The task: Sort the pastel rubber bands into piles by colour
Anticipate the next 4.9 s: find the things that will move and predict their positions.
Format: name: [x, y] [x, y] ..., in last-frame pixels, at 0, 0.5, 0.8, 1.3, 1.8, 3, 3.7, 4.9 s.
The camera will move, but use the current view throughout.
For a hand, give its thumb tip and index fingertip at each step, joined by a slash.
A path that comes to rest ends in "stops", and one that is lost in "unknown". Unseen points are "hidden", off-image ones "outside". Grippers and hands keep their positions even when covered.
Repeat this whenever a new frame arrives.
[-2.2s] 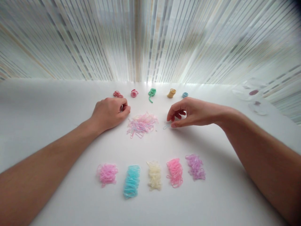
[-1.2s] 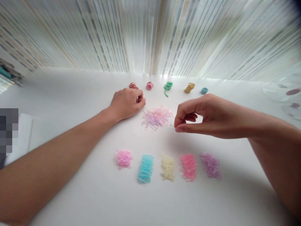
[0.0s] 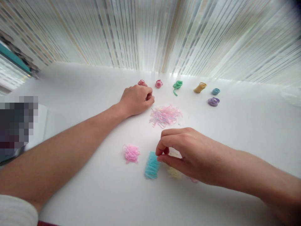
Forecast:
pale pink rubber band: hidden hidden hidden [177, 117] [184, 108] [186, 115] [187, 118] [187, 117]
right hand: [161, 157]/[161, 162] [181, 114]/[189, 120] [194, 101]/[196, 106] [181, 119]/[186, 123] [190, 112]/[192, 116] [193, 112]/[194, 114] [191, 115]/[191, 117] [194, 121]/[195, 123]

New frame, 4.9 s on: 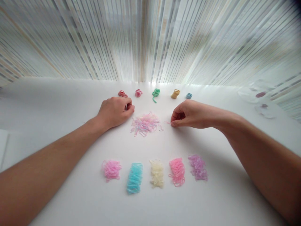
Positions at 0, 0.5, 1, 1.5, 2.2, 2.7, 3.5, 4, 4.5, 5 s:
pale pink rubber band: [168, 123] [172, 122] [180, 140] [181, 156] [181, 157] [179, 159] [180, 160] hidden hidden hidden
right hand: [174, 126]/[175, 128] [176, 121]/[180, 124] [181, 139]/[186, 142] [189, 153]/[189, 159] [192, 155]/[190, 162] [189, 158]/[189, 165] [190, 160]/[188, 166] [193, 156]/[190, 164] [192, 143]/[193, 151] [179, 133]/[180, 135]

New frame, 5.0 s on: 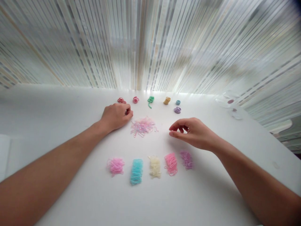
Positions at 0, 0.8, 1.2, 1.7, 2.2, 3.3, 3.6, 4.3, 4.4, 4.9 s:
lilac-pink rubber band: [156, 130] [156, 130] [156, 129] [157, 132] [157, 131] [157, 132] [158, 132] [157, 133] [153, 135] [117, 165]
left hand: [130, 112]/[126, 116] [130, 112]/[125, 116] [130, 112]/[125, 117] [129, 112]/[126, 116] [129, 112]/[126, 116] [130, 112]/[127, 116] [130, 113]/[127, 116] [130, 112]/[127, 116] [131, 112]/[129, 116] [133, 112]/[132, 114]
right hand: [172, 132]/[172, 135] [161, 131]/[160, 133] [160, 131]/[160, 133] [162, 134]/[162, 134] [161, 133]/[161, 135] [159, 134]/[163, 134] [159, 134]/[163, 134] [160, 133]/[163, 136] [155, 135]/[160, 139] [124, 163]/[124, 169]

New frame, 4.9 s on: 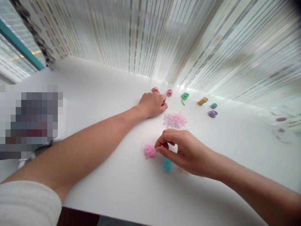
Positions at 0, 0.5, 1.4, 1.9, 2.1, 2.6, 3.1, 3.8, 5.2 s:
coral pink rubber band: hidden hidden hidden hidden hidden [181, 125] [184, 130] [180, 138] [180, 137]
right hand: [158, 148]/[158, 153] [178, 134]/[178, 139] [191, 120]/[189, 121] [186, 126]/[184, 126] [185, 126]/[182, 126] [184, 126]/[184, 129] [187, 130]/[188, 134] [185, 140]/[184, 139] [184, 136]/[185, 139]

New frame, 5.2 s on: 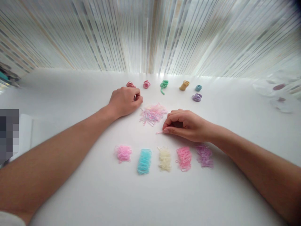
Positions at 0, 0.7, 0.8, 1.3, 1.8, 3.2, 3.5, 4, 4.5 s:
coral pink rubber band: [159, 132] [159, 131] [159, 130] [160, 132] [160, 133] [176, 117] [198, 136] [189, 167] [187, 167]
right hand: [163, 131]/[166, 133] [160, 132]/[166, 132] [161, 130]/[166, 131] [163, 132]/[165, 134] [165, 134]/[165, 134] [180, 116]/[184, 121] [202, 135]/[209, 140] [199, 166]/[202, 174] [196, 163]/[199, 172]

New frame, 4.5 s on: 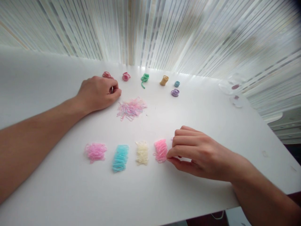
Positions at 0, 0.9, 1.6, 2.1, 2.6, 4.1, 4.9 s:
right hand: [169, 155]/[172, 163] [180, 115]/[186, 124] [177, 112]/[178, 117] [177, 112]/[178, 118] stops

